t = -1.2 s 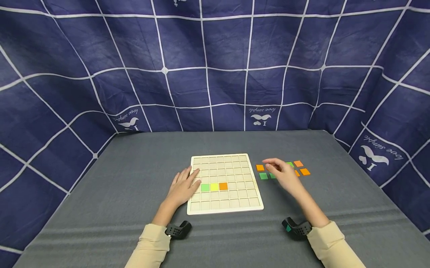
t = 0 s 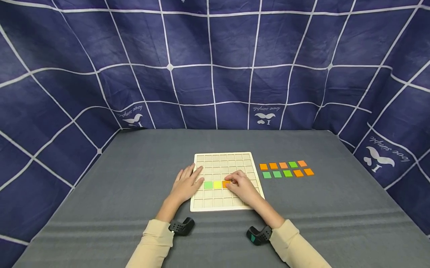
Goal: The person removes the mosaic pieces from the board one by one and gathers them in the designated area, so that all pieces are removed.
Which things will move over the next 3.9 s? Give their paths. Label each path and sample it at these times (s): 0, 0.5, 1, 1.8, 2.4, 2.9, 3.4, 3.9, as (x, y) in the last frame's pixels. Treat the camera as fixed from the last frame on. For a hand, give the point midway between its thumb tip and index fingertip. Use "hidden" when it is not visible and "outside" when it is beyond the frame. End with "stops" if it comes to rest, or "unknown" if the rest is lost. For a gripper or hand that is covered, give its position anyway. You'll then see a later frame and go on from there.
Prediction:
orange square mosaic tile: (226, 184) (227, 183) (226, 182) (233, 180) (266, 181) (269, 183) stops
right hand: (222, 184) (222, 185) (222, 185) (228, 180) (263, 180) (267, 183) stops

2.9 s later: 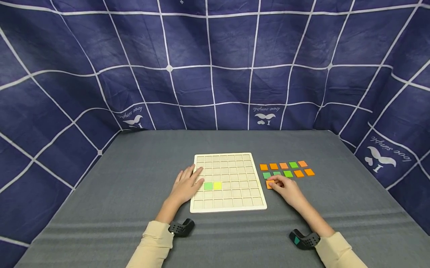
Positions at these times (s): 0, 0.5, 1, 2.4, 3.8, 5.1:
right hand: (267, 183) (268, 185) (269, 183) (217, 183) (215, 186) (215, 182)

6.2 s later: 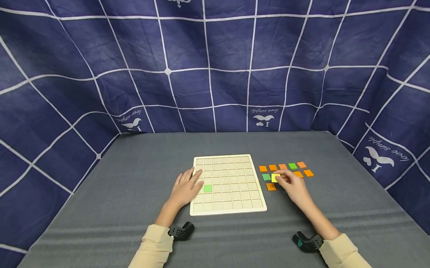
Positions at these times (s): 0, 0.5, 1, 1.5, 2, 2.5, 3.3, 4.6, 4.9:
yellow square mosaic tile: (275, 178) (280, 185) stops
right hand: (273, 177) (279, 181) (279, 185) (279, 185) (280, 179) (263, 182) (205, 191) (201, 189) (201, 190)

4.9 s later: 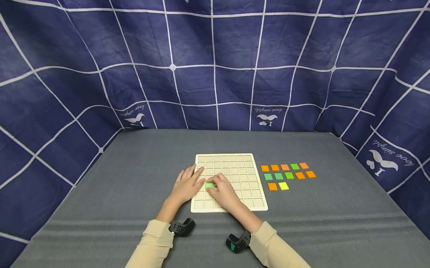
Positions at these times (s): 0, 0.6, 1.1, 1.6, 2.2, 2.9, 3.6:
light green square mosaic tile: (210, 185) (210, 184) (212, 184) (222, 188) (249, 187) (282, 181) hidden
right hand: (203, 187) (204, 187) (206, 185) (216, 188) (244, 187) (280, 180) unknown

